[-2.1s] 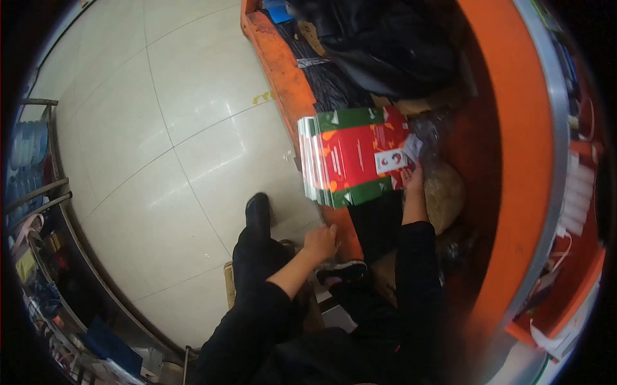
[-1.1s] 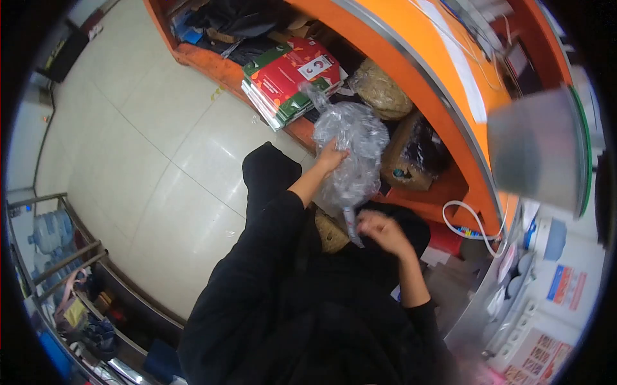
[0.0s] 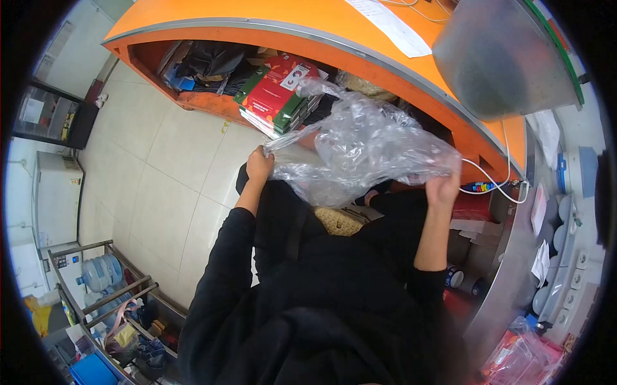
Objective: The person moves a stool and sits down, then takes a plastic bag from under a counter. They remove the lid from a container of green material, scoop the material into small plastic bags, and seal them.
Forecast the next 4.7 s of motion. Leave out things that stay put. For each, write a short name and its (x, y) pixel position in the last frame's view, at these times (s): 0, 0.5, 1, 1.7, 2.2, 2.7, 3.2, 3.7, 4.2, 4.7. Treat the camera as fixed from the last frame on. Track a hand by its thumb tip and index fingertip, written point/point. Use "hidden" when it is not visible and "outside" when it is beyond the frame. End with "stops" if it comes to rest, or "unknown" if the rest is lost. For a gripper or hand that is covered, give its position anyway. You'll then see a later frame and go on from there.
large clear plastic bag: (323, 168) (317, 167) (310, 165) (225, 111) (252, 112) (285, 166) (272, 196) (243, 169) (202, 107) (216, 104)
crumpled clear plastic bag: (386, 135) (448, 187) (377, 182) (331, 114) (345, 114) stops
empty labelled plastic wrapper: hidden hidden hidden (202, 160) hidden hidden hidden hidden hidden (211, 136)
left hand: (273, 156)/(265, 149) (255, 150)/(251, 149) (296, 159)/(293, 147) (185, 105)/(190, 112) (223, 97)/(225, 93) (242, 134)/(256, 136) (232, 168)/(259, 175) (184, 119)/(182, 123) (163, 132)/(165, 130) (190, 106)/(181, 100)
right hand: (456, 161)/(445, 150) (528, 214)/(530, 196) (416, 173)/(407, 175) (358, 91)/(358, 86) (278, 151)/(265, 146) (288, 182)/(281, 174) (270, 168)/(273, 162) (329, 139)/(331, 128) (336, 115)/(341, 109) (346, 151)/(349, 145)

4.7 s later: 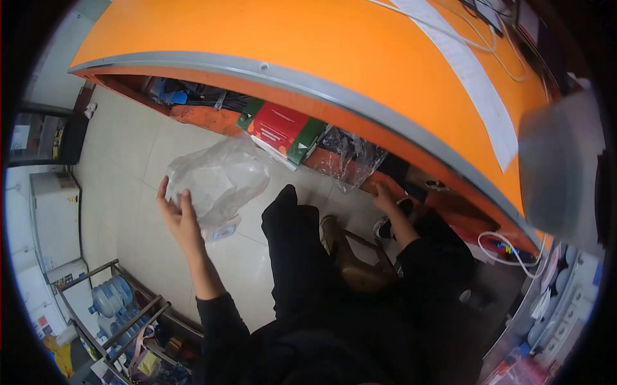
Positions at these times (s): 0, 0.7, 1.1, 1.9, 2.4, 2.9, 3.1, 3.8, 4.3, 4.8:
large clear plastic bag: (222, 181) (261, 170) (259, 158) (266, 176) (389, 189) (449, 322) (446, 319) (465, 294) (519, 375) (496, 363)
empty labelled plastic wrapper: (224, 231) hidden hidden hidden hidden hidden hidden hidden hidden (509, 372)
left hand: (186, 191)/(171, 178) (281, 201)/(280, 194) (294, 181)/(294, 171) (324, 186)/(322, 178) (435, 251)/(439, 247) (472, 348)/(508, 330) (441, 295)/(467, 275) (478, 301)/(482, 285) unknown
right hand: (371, 191)/(374, 182) (353, 159)/(354, 155) (390, 209)/(378, 210) (361, 241)/(362, 241) (457, 285)/(467, 280) (482, 308)/(495, 300) (499, 324)/(505, 319) (492, 309)/(502, 302) unknown

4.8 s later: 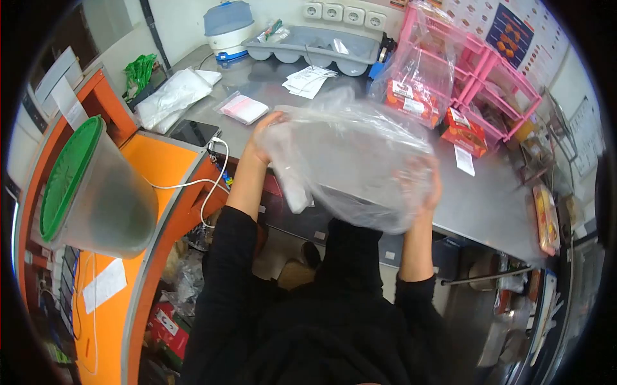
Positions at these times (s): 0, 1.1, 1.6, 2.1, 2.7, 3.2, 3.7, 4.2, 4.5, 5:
large clear plastic bag: (349, 159) (372, 140) (375, 134) stops
empty labelled plastic wrapper: (294, 188) (293, 111) (293, 111) (274, 117) (255, 134) (264, 239) (188, 291) hidden hidden hidden
round green lid: (70, 176) (70, 176) (70, 176) (70, 176) (70, 176) (70, 176) (70, 176) (70, 176) (45, 189) (286, 38)
left hand: (272, 114)/(284, 113) (342, 130)/(348, 94) (367, 142)/(367, 123) (288, 140)/(282, 115) (295, 133)/(292, 130) (333, 238)/(320, 237) (175, 288)/(175, 282) (173, 282)/(177, 275) (52, 261)/(51, 254) (268, 186)/(258, 169)
right hand: (429, 153)/(415, 151) (390, 134)/(385, 118) (392, 162)/(392, 140) (294, 144)/(286, 128) (306, 122)/(315, 123) (329, 109)/(342, 117) (315, 104)/(321, 92) (103, 173)/(96, 160) (51, 191)/(51, 177) (313, 25)/(313, 18)

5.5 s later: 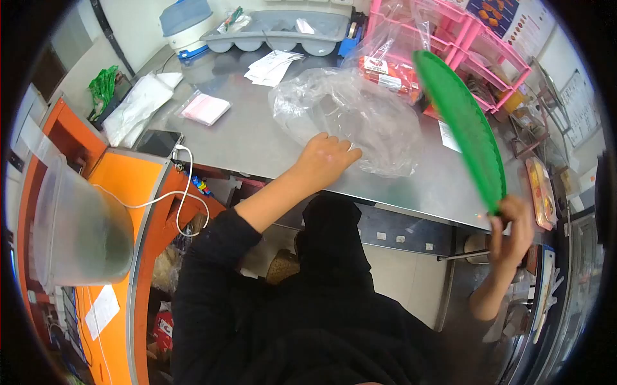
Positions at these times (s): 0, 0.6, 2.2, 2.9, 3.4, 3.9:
large clear plastic bag: (347, 117) (307, 135) (288, 136) stops
round green lid: (463, 130) (395, 134) stops
translucent tub of green material: (85, 231) (85, 231) (92, 264) outside (167, 380) (199, 310)
woven brown stool: (282, 267) (282, 267) (282, 267) (280, 281) (260, 271) hidden
left hand: (346, 160)/(351, 156) (331, 117)/(343, 106) unknown
right hand: (490, 212)/(499, 204) (355, 184)/(355, 165) (39, 198)/(46, 199) (269, 258)/(282, 260) (258, 249)/(270, 248) (220, 211)/(207, 241)

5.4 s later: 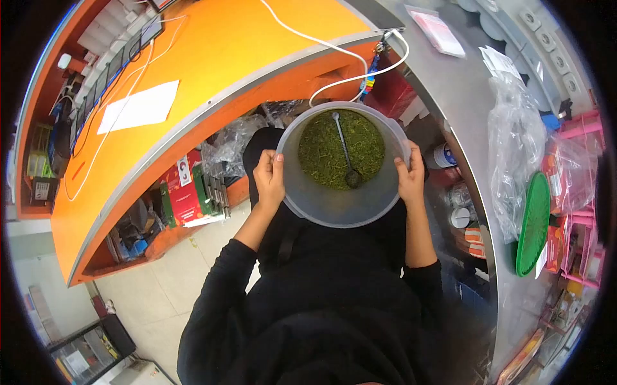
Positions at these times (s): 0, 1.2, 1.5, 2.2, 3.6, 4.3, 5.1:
pack of small zip bags: (436, 32) (432, 21) (327, 62) (239, 202) (230, 184) outside (321, 16)
left hand: (279, 155)/(280, 162) (268, 184)/(272, 181) (207, 170)/(164, 124) (239, 203)/(245, 204) (159, 202)/(193, 182) (124, 55)/(130, 28) (135, 259)/(143, 219)
right hand: (396, 156)/(400, 141) (427, 29)/(448, 22) (352, 73)/(331, 30) (246, 215)/(248, 204) (240, 206)/(228, 164) (311, 15)/outside (227, 222)/(213, 204)

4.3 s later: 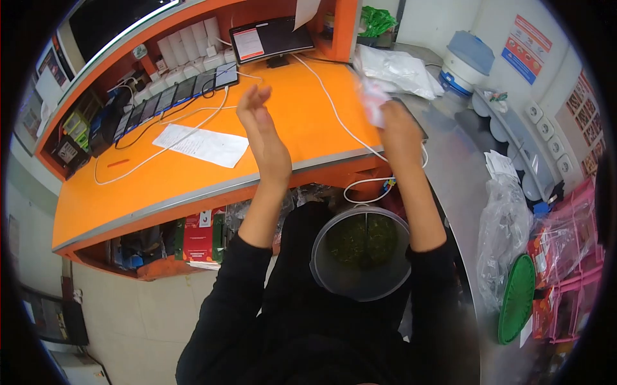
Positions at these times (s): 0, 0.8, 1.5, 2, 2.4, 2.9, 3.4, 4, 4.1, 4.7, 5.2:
pack of small zip bags: (373, 99) (371, 123) (371, 123) (371, 123) (371, 123) (366, 115) (382, 122) (372, 126) stops
small clear zip bag: hidden hidden hidden hidden hidden hidden hidden (387, 236) (381, 237) (365, 256) (346, 271)
left hand: (259, 111)/(256, 86) (164, 268)/(184, 238) (250, 290)/(228, 263) (263, 279)/(262, 266) (147, 270)/(162, 243) (359, 148)/(374, 127) (401, 158)/(407, 130) (372, 241)/(372, 246) (365, 246)/(361, 252) (365, 256)/(359, 261) (343, 260)/(335, 256)
right hand: (368, 125)/(383, 111) (250, 270)/(242, 251) (217, 271)/(215, 257) (214, 301)/(218, 289) (225, 278)/(216, 254) (373, 146)/(375, 143) (402, 165)/(402, 159) (380, 252)/(389, 245) (367, 259)/(378, 251) (375, 248)/(374, 250) (354, 284)/(352, 278)

